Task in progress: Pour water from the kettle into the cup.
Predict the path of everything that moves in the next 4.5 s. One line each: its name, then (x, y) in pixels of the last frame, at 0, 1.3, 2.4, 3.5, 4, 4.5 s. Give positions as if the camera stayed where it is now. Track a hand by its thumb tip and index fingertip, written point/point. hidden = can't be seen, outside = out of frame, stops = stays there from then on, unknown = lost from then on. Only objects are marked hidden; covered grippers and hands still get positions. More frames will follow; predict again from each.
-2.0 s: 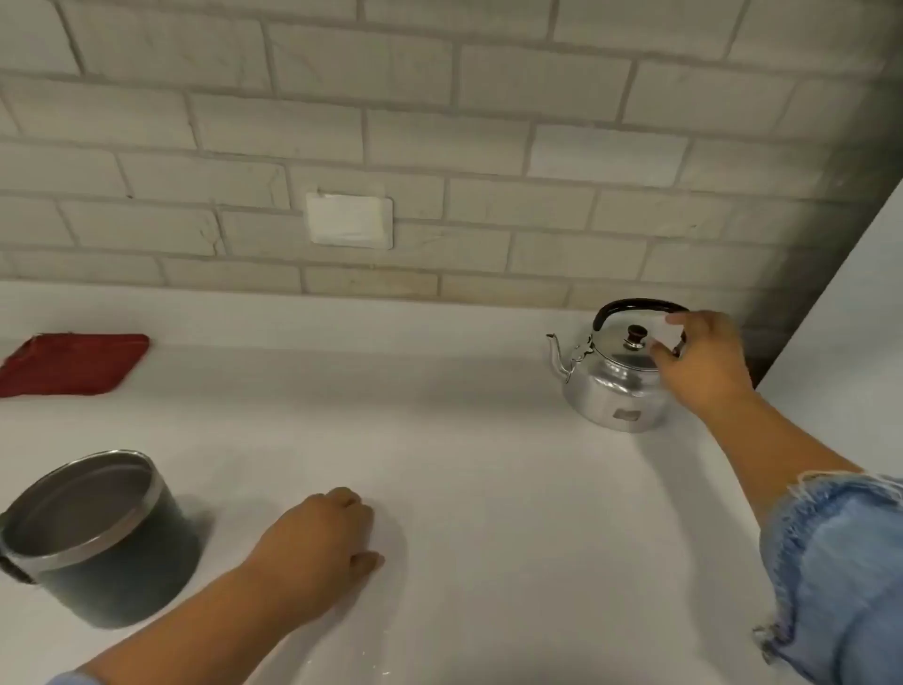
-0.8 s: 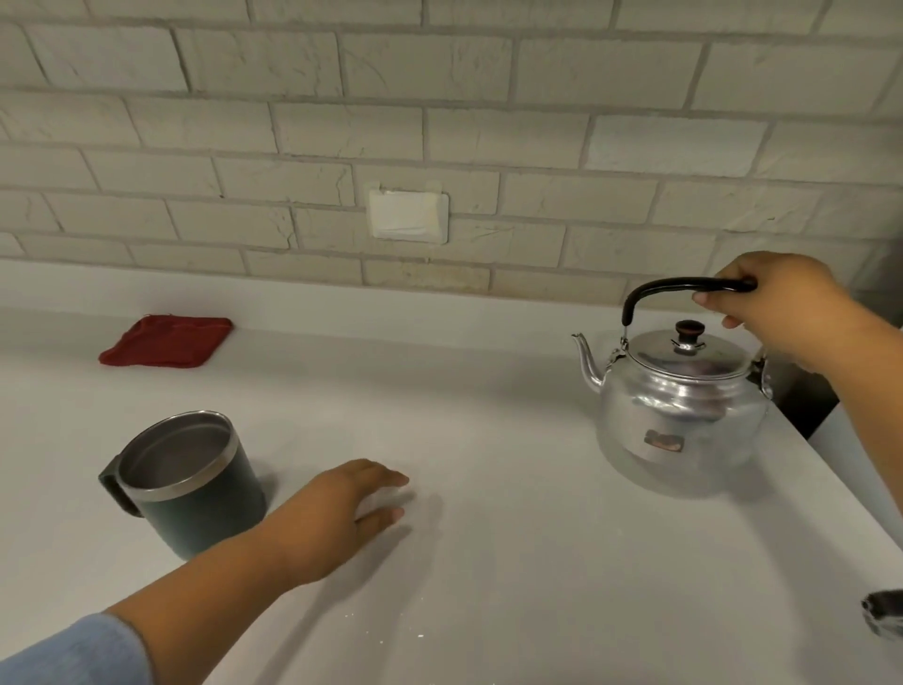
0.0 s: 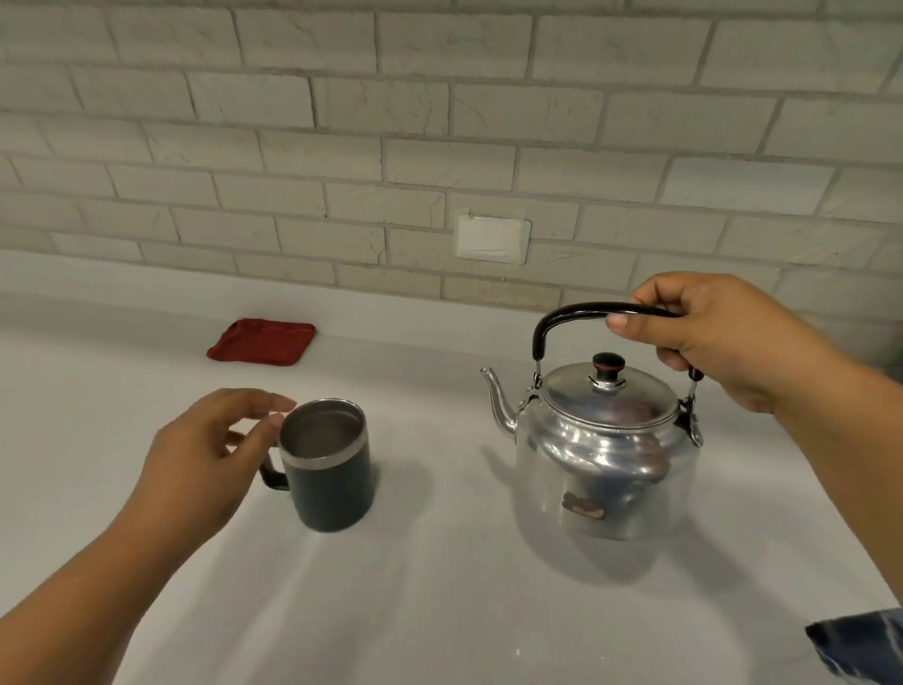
silver kettle with black handle: (604, 449) (413, 455) (417, 457) (425, 460) stops
left hand: (278, 414)/(297, 404) (271, 433)/(279, 426) stops
right hand: (606, 323)/(618, 326) (361, 330)/(348, 302) (356, 332)/(341, 305) (353, 337)/(339, 310) (354, 334)/(340, 309) (343, 334)/(332, 308)

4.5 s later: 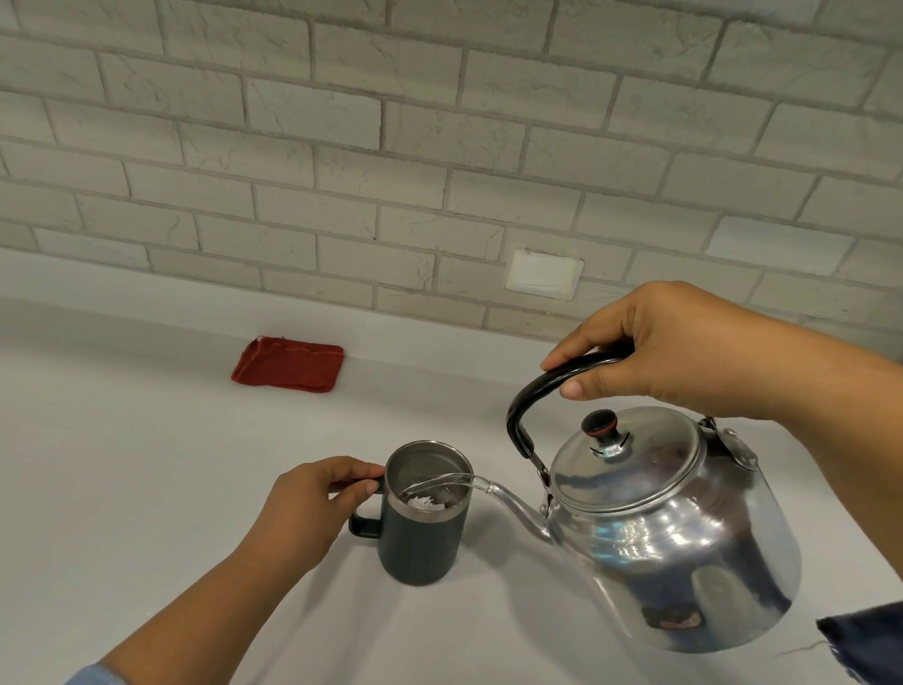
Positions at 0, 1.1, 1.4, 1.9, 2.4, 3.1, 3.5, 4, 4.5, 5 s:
silver kettle with black handle: (663, 527) (666, 523) (668, 522) (666, 521) (650, 524) (632, 533) (757, 545) (805, 485) (795, 452) (784, 448)
left hand: (375, 479)/(389, 473) (374, 478)/(390, 471) (374, 479)/(390, 473) (374, 479)/(390, 471) (375, 481)/(389, 473) (374, 481)/(389, 475) (400, 436)/(411, 428) (582, 507)/(601, 502) (584, 580)/(547, 534) (554, 595)/(550, 524)
right hand: (552, 394)/(534, 366) (546, 394)/(527, 368) (546, 393)/(525, 367) (542, 392)/(521, 367) (548, 391)/(527, 363) (635, 400)/(623, 373) (767, 403)/(763, 406) (830, 391)/(832, 392) (817, 366)/(831, 383) (850, 362)/(841, 378)

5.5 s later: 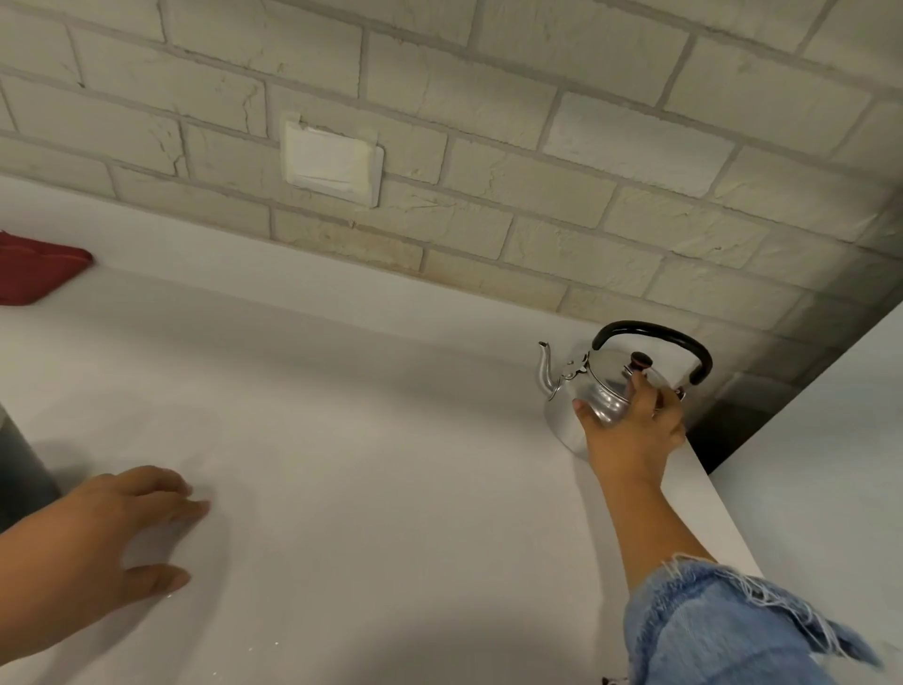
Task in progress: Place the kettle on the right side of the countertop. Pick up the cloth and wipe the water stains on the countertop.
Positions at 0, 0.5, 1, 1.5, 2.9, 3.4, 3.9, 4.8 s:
red cloth: (37, 267) (37, 267) (37, 267) (37, 267) (37, 267) (13, 345) outside outside
left hand: (162, 607)/(221, 504) (160, 609)/(225, 501) (177, 565)/(202, 520) outside outside outside outside (173, 606)/(180, 615)
right hand: (575, 405)/(641, 374) (577, 395)/(636, 360) (520, 399)/(542, 371) (342, 410)/(332, 414) (128, 628)/(193, 551) (133, 632)/(199, 563) outside (896, 681)/(875, 670)

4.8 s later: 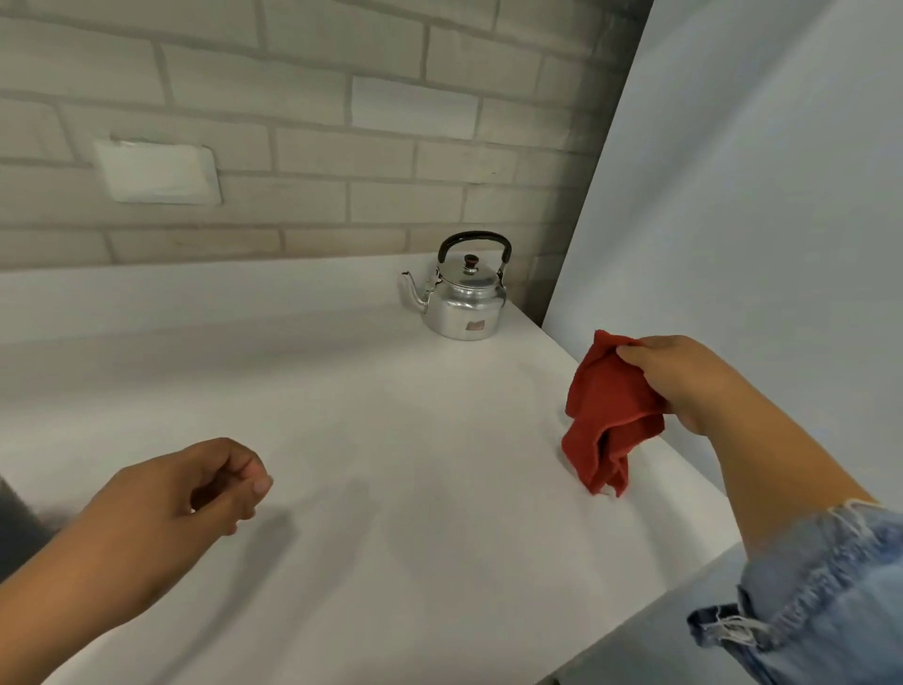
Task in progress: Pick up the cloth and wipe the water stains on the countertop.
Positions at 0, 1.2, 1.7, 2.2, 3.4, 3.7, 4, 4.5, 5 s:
red cloth: (612, 410) (481, 447) (348, 555) (445, 404) (273, 434) (291, 387) (315, 346) (208, 485) (366, 379)
left hand: (258, 487)/(271, 480) (258, 538)/(260, 499) (217, 565)/(237, 494) (225, 574)/(239, 495) (204, 548)/(202, 490) (195, 558)/(197, 492) (192, 564)/(194, 498) (124, 560)/(151, 529) (79, 628)/(116, 590)
right hand: (614, 344)/(612, 351) (478, 432)/(457, 398) (347, 533)/(307, 495) (444, 401)/(439, 370) (264, 427)/(225, 409) (280, 374)/(243, 349) (304, 341)/(306, 316) (219, 475)/(147, 490) (356, 374)/(324, 355)

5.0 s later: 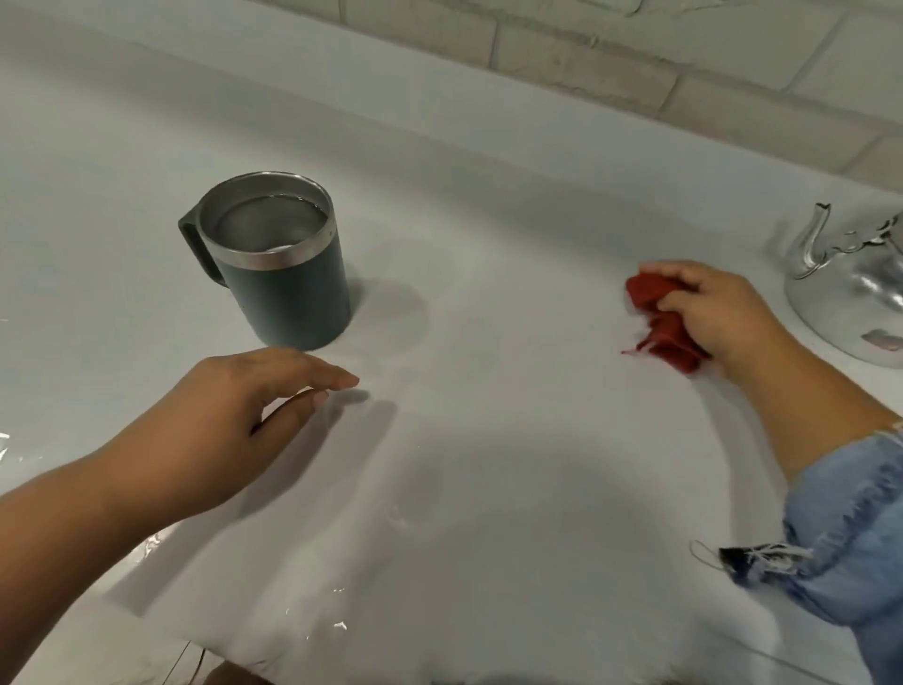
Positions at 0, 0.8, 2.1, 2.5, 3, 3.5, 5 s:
red cloth: (667, 322) (833, 394) (807, 508) (565, 550) (658, 429) (305, 423) (431, 568)
left hand: (327, 399)/(362, 385) (340, 430)/(378, 427) (329, 443)/(356, 371) (269, 450)/(313, 409) (100, 410)/(132, 365) (110, 405)/(141, 348) (96, 404)/(138, 338)
right hand: (661, 309)/(637, 265) (838, 382)/(827, 316) (803, 485)/(783, 415) (542, 541)/(569, 470) (650, 414)/(686, 376) (301, 411)/(287, 350) (340, 551)/(444, 485)

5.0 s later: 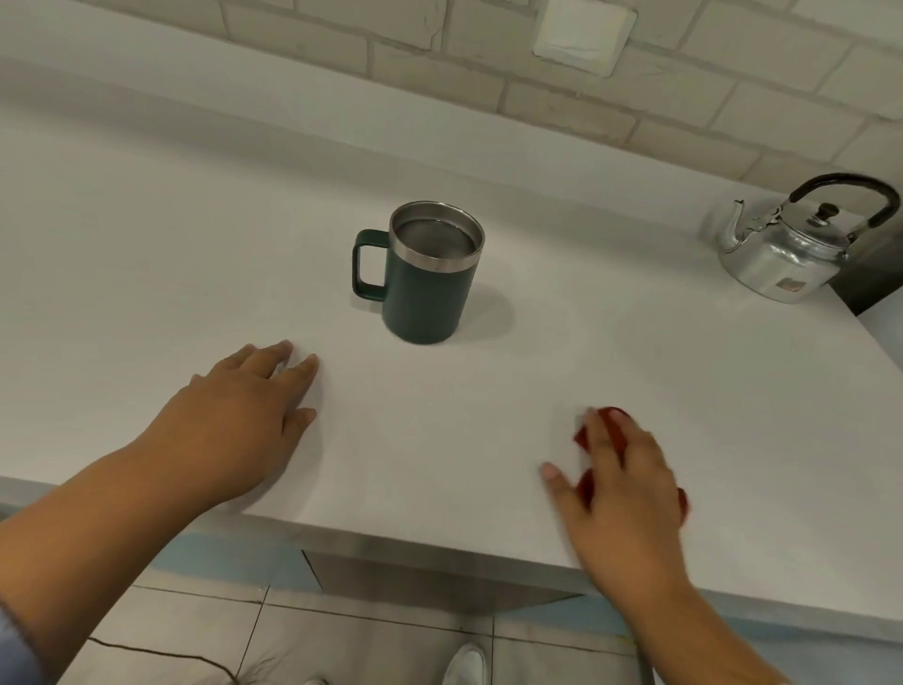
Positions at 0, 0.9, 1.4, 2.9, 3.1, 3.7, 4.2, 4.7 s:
red cloth: (614, 460) (636, 387) (757, 390) (496, 284) (507, 356) (520, 440) (421, 418) (423, 424)
left hand: (312, 402)/(314, 348) (293, 407)/(308, 358) (349, 395)/(326, 344) (384, 374)/(331, 341) (381, 359)/(340, 317) (489, 368)/(487, 326) (436, 431)/(432, 397) (441, 440)/(434, 387)
right hand: (548, 465)/(590, 413) (598, 388)/(595, 366) (720, 389)/(711, 364) (493, 313)/(466, 293) (517, 396)/(479, 365) (520, 387)/(499, 339) (562, 374)/(551, 343) (562, 375)/(551, 344)

